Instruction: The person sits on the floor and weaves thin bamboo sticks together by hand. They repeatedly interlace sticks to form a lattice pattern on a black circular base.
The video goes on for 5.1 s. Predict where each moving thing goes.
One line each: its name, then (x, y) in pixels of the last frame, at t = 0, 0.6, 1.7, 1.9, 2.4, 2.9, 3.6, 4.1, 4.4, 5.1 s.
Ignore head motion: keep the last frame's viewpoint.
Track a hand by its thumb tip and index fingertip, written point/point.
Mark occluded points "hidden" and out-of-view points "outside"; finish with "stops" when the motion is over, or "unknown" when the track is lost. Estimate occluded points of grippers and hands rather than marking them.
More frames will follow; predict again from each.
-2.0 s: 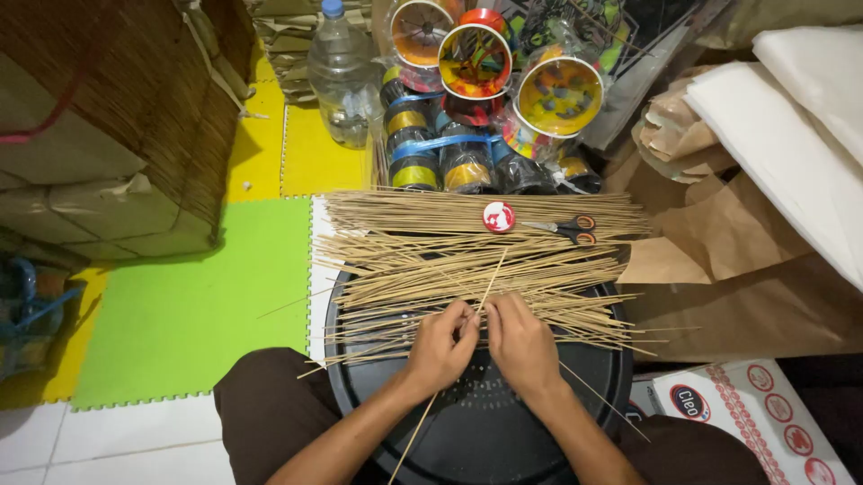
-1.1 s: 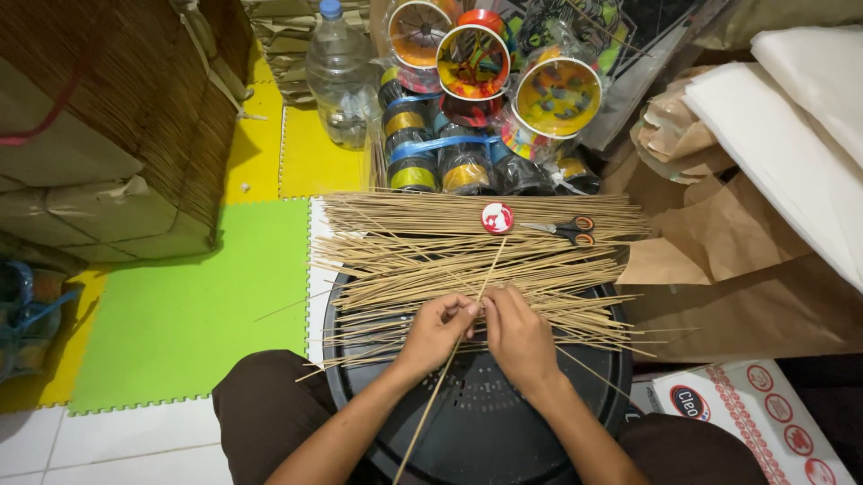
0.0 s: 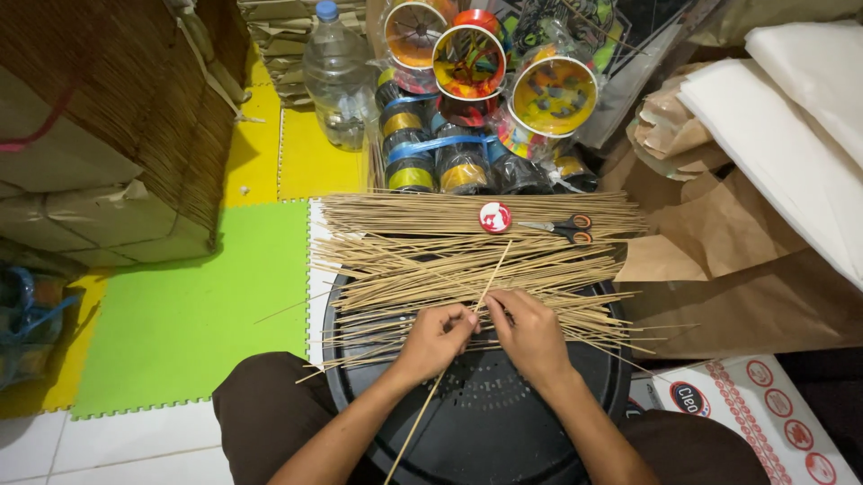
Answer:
long thick bamboo stick: (441, 376) (437, 380) (429, 386) (427, 388) (427, 385) (431, 385) (431, 387) (428, 397) (427, 395) (432, 387)

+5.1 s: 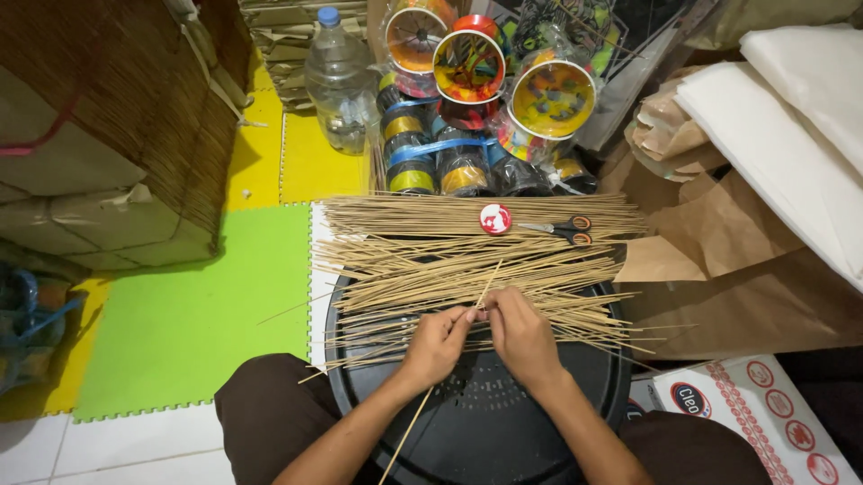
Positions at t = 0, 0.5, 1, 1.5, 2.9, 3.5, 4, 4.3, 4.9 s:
left hand: (469, 315)/(485, 323) (464, 307)/(479, 322) (474, 321)/(478, 339) (469, 322)/(469, 342) (472, 308)/(468, 334) (471, 308)/(469, 331) stops
right hand: (493, 307)/(485, 306) (478, 306)/(473, 297) (484, 307)/(475, 298) (479, 313)/(470, 305) (479, 311)/(474, 302) (476, 313)/(472, 305) (477, 314)/(472, 303) stops

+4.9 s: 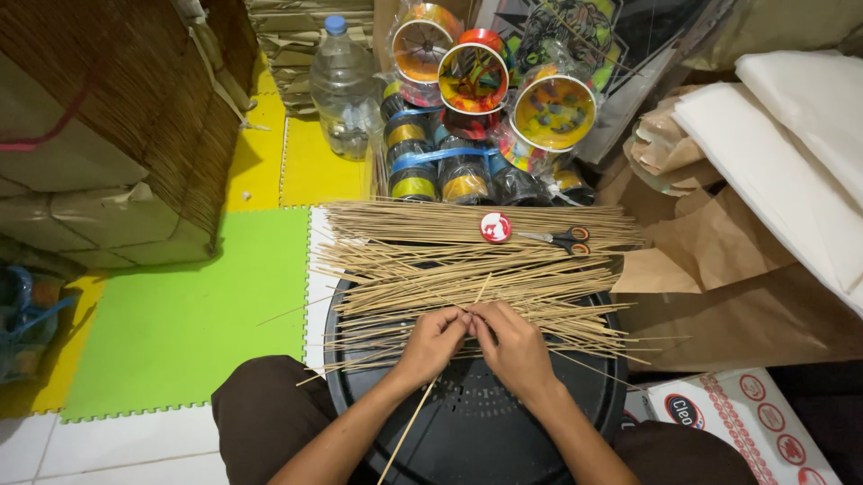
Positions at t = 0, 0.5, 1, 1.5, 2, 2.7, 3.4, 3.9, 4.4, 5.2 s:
right hand: (475, 319)/(466, 311) (474, 320)/(465, 312) (474, 318)/(466, 309) (474, 321)/(465, 313) (479, 322)/(466, 315) (494, 309)/(480, 302) (489, 319)/(474, 310) stops

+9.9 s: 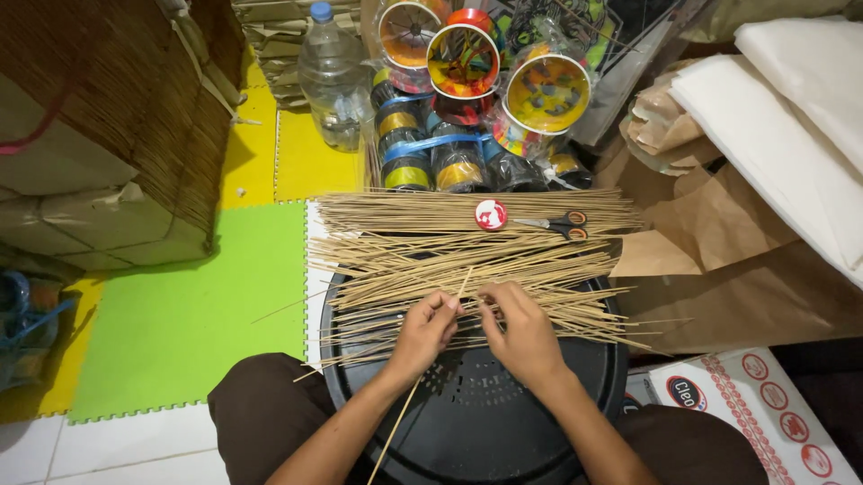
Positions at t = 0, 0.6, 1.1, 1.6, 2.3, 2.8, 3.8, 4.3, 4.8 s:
long thick bamboo stick: (415, 387) (387, 372) (365, 376) (413, 396) (410, 397) (418, 395) (430, 394) (423, 401) (432, 391)
long thin bamboo stick: (481, 299) (502, 290) (510, 288) (483, 305) (476, 309) (485, 302) (490, 293) (497, 279) (489, 299)
left hand: (454, 299)/(463, 311) (388, 269)/(399, 275) (386, 263)/(396, 271) (470, 317)/(475, 331) (467, 317)/(470, 332) (470, 321)/(472, 334) (470, 324)/(478, 331) (475, 327)/(478, 333) (472, 321)/(476, 324)
right hand: (482, 307)/(475, 296) (513, 297)/(498, 285) (519, 289)/(523, 292) (477, 308)/(476, 287) (480, 314)/(469, 306) (482, 313)/(477, 285) (482, 312)/(481, 273) (489, 300)/(492, 264) (482, 310)/(481, 278)

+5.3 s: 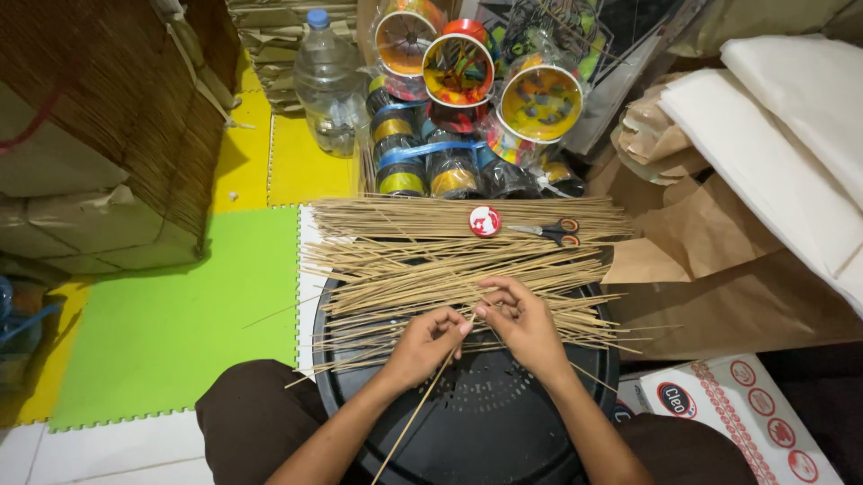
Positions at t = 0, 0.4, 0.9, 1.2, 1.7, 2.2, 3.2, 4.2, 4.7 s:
long thick bamboo stick: (423, 400) (421, 398) (407, 405) (404, 410) (405, 401) (425, 399) (437, 405) stops
long thin bamboo stick: (483, 300) (494, 289) (513, 276) (520, 278) (508, 291) (493, 297) (490, 304) stops
left hand: (467, 326)/(470, 330) (470, 329)/(470, 331) (469, 331)/(472, 331) (473, 333)/(474, 327) (462, 321)/(467, 315) (462, 324)/(465, 313) (474, 351)/(471, 312) stops
right hand: (478, 313)/(477, 284) (491, 306)/(488, 281) (511, 289)/(511, 272) (520, 289)/(516, 281) (507, 308)/(502, 287) (492, 312)/(485, 290) (479, 325)/(476, 311) (484, 321)/(482, 312) (479, 338)/(469, 330)

